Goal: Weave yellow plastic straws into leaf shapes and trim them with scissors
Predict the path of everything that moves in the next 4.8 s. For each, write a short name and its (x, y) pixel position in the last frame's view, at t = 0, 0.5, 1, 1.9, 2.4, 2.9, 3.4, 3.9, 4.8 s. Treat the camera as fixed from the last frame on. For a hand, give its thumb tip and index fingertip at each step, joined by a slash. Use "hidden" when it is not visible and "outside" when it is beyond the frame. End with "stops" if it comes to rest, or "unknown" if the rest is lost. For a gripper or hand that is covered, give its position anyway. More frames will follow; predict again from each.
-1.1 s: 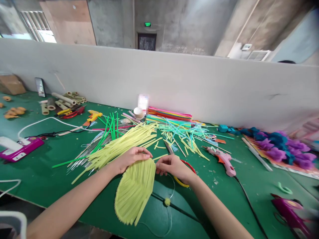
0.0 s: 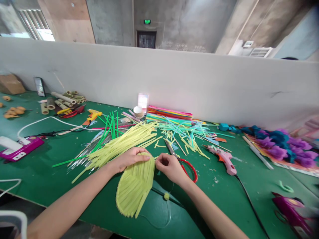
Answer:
left hand: (151, 158)/(152, 157) (151, 158)/(152, 158) (152, 159)/(152, 159) (151, 159)/(151, 159) (151, 159)/(151, 159) (152, 167)/(155, 155) (153, 167)/(155, 154) (153, 163)/(155, 155) (149, 166)/(155, 158)
right hand: (155, 163)/(157, 166) (155, 161)/(154, 166) (154, 164)/(155, 167) (153, 167)/(155, 171) (151, 172)/(156, 176) stops

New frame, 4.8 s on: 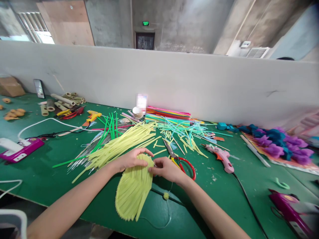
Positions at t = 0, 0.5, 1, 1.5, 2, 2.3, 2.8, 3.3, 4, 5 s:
right hand: (149, 171)/(156, 173) (149, 169)/(155, 173) (147, 171)/(154, 174) (148, 171)/(151, 174) (147, 170)/(150, 173) (146, 172)/(149, 174) (147, 172)/(149, 174) (148, 172)/(149, 174) (147, 177)/(152, 176) (147, 173)/(149, 174)

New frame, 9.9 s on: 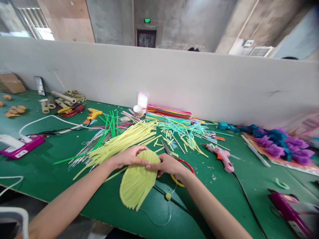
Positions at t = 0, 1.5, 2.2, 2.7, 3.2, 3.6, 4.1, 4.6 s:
yellow woven leaf with green stem: (140, 178) (142, 184) (142, 183) (147, 170) (153, 145) (140, 128) (139, 124) (130, 148)
left hand: (150, 163)/(152, 153) (150, 163)/(153, 154) (150, 161)/(153, 153) (148, 150)/(151, 154) (147, 148)/(150, 149) (136, 134)/(140, 132) (138, 138)/(143, 130) (130, 133)/(139, 135)
right hand: (147, 168)/(147, 168) (149, 169)/(147, 168) (149, 168)/(147, 167) (160, 148)/(156, 155) (174, 138)/(167, 140) (183, 136)/(181, 133) (162, 147)/(159, 140) (175, 141)/(167, 144)

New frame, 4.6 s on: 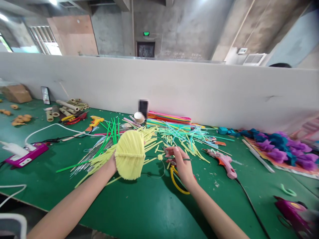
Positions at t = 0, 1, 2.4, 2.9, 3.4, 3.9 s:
yellow woven leaf with green stem: (131, 155) (139, 143) (162, 156) (165, 154) (167, 162) (169, 167)
left hand: (131, 140)/(140, 142) (139, 143)/(141, 140) (152, 144)/(154, 148) (150, 144)/(152, 145) (155, 149)/(157, 152) (157, 156)/(154, 158)
right hand: (175, 147)/(167, 150) (175, 145)/(167, 153) (178, 149)/(171, 155) (180, 148)/(177, 151) (175, 150)/(174, 153) (169, 159)/(167, 159)

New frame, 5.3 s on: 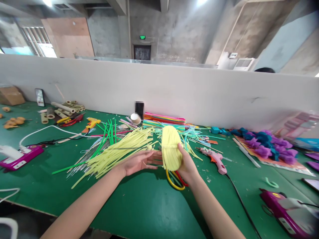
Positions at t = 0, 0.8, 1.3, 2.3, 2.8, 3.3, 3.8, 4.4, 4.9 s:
yellow woven leaf with green stem: (171, 148) (160, 148) (157, 151) (156, 164) (156, 164) (156, 164) (156, 164) (156, 172) (155, 173)
left hand: (154, 150)/(163, 153) (152, 149)/(152, 141) (151, 146)/(152, 142) (158, 156)/(156, 154) (157, 155)/(156, 155) (157, 156)/(156, 156) (157, 154)/(155, 155) (157, 158)/(155, 160) (155, 158)/(153, 159)
right hand: (177, 144)/(169, 145) (164, 153)/(164, 148) (162, 155)/(162, 148) (161, 158)/(158, 153) (160, 158)/(164, 147) (161, 158)/(158, 154) (160, 158)/(159, 153) (163, 156)/(163, 160) (162, 158)/(163, 162)

